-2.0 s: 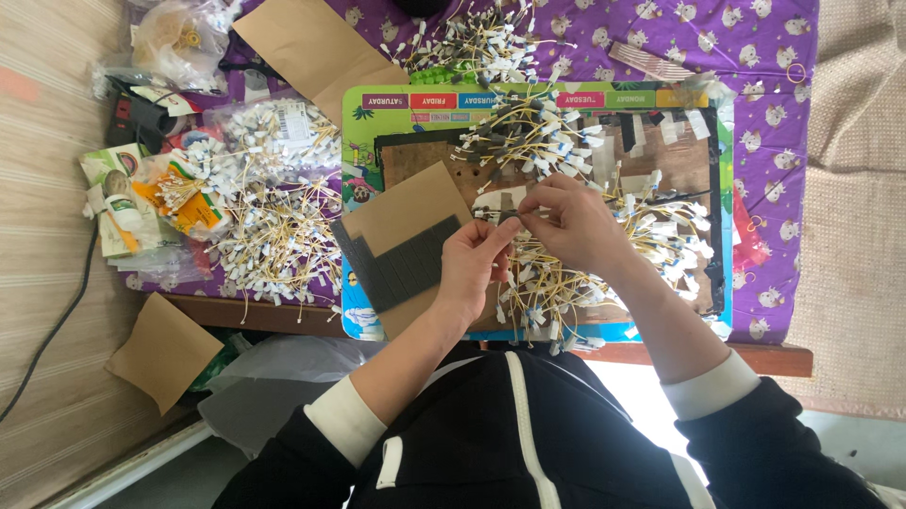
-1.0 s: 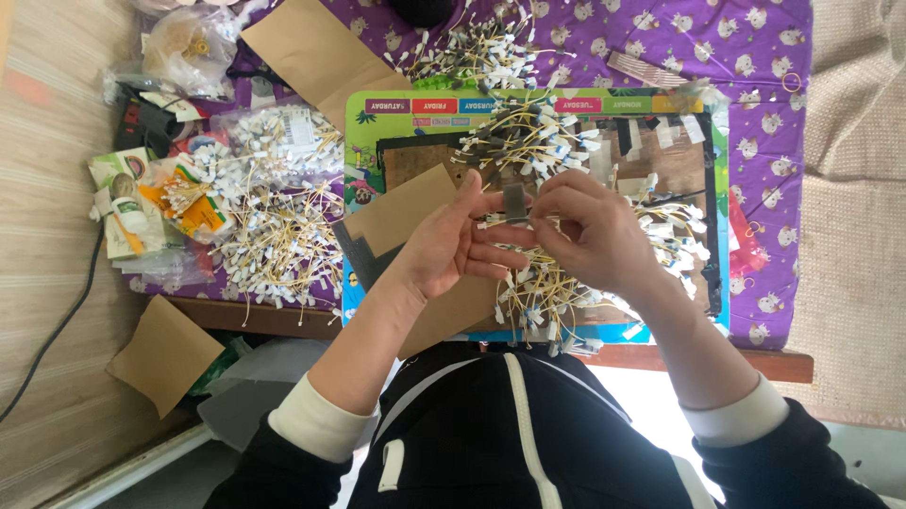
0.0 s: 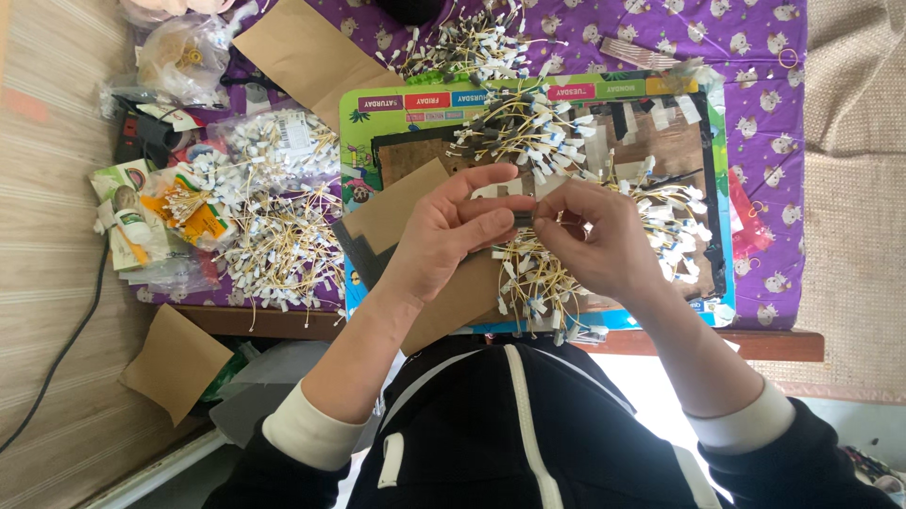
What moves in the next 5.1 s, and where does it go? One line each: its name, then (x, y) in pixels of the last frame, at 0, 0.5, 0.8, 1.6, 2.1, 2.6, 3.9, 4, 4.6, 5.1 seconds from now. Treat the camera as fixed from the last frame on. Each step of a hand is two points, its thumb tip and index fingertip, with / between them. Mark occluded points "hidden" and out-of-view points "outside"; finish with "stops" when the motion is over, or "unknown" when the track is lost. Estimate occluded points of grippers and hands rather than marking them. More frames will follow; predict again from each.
yellow wire with white connectors: (521, 219) (504, 135) hidden hidden hidden hidden hidden hidden hidden hidden
yellow wire with white connectors: hidden hidden hidden (558, 202) (509, 198) (507, 202) (512, 217) (513, 218) (524, 215) (534, 231)
small black foam strip: hidden hidden hidden (347, 243) (348, 250) (441, 228) (505, 199) (505, 202) (521, 212) (531, 229)
left hand: (505, 215)/(512, 170) (510, 132)/(512, 118) (422, 170)/(424, 147) (353, 255)/(341, 235) (351, 256)/(331, 242) (445, 245)/(439, 222) (463, 187)/(513, 209) (465, 181)/(512, 205) (492, 196)/(509, 186) (535, 243)/(540, 225)
right hand: (543, 224)/(547, 223) (602, 177)/(600, 167) (577, 228)/(577, 220) (573, 205)/(573, 200) (507, 199)/(507, 194) (516, 206)/(511, 193) (530, 214)/(525, 208) (532, 217)/(527, 212) (545, 222)/(544, 217) (546, 230)/(544, 235)

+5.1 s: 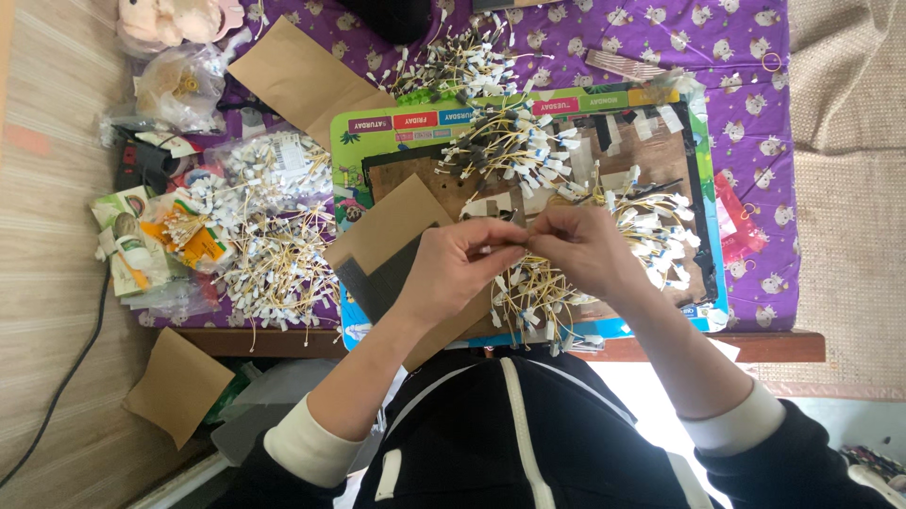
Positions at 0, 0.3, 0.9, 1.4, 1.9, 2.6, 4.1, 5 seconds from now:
yellow wire with white connectors: (518, 243) (485, 149) hidden hidden hidden hidden hidden hidden
yellow wire with white connectors: hidden hidden hidden (536, 221) (473, 214) (470, 217) (489, 219) (498, 223)
small black foam strip: hidden hidden hidden hidden (350, 282) (435, 204) (481, 231) (489, 227)
left hand: (518, 256)/(524, 238) (483, 152)/(488, 141) (354, 243)/(357, 225) (352, 288)/(350, 259) (354, 289)/(341, 273) (442, 227)/(430, 219) (478, 244)/(476, 250) (478, 227)/(496, 257)
right hand: (531, 242)/(530, 247) (610, 198)/(606, 188) (556, 242)/(553, 238) (552, 230)/(550, 222) (477, 225)/(473, 202) (471, 218)/(464, 197) (499, 228)/(495, 217) (500, 225)/(502, 216)

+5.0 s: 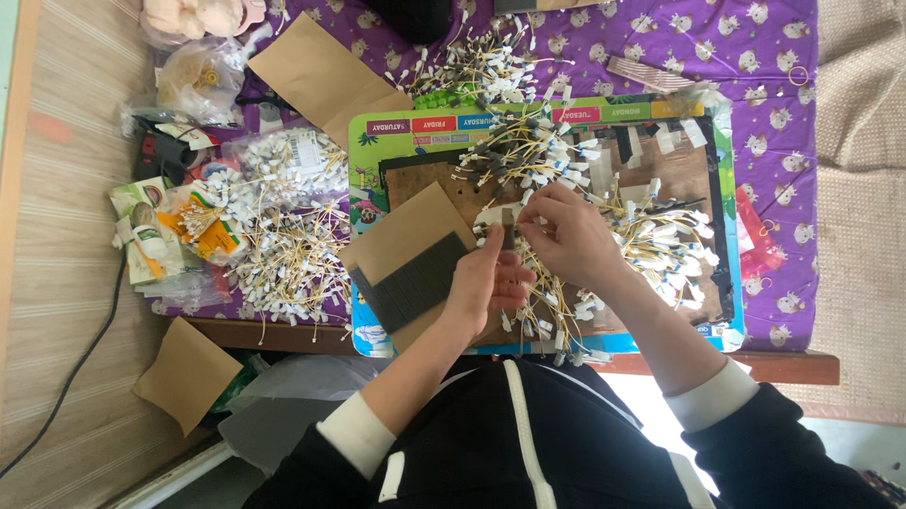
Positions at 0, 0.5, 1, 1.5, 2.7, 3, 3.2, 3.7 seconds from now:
yellow wire with white connectors: (518, 226) (516, 243) (518, 235) (527, 251) hidden hidden hidden hidden
small black foam strip: (508, 229) (509, 222) (516, 234) (526, 251) hidden hidden hidden hidden
yellow wire with white connectors: hidden hidden hidden hidden (529, 230) (575, 240) (578, 237) (582, 234)
small black foam strip: hidden hidden hidden hidden (391, 249) (449, 251) hidden hidden
left hand: (498, 229)/(514, 259) (459, 200)/(514, 219) (517, 241)/(521, 211) (530, 274)/(530, 205) (406, 246)/(405, 235) (471, 246)/(471, 234) (569, 245)/(574, 229) (573, 258)/(571, 231)
right hand: (520, 228)/(523, 220) (535, 238)/(532, 229) (539, 241)/(542, 237) (547, 252)/(549, 253) (531, 242)/(533, 229) (577, 245)/(574, 235) (590, 254)/(585, 243) (593, 255)/(593, 245)

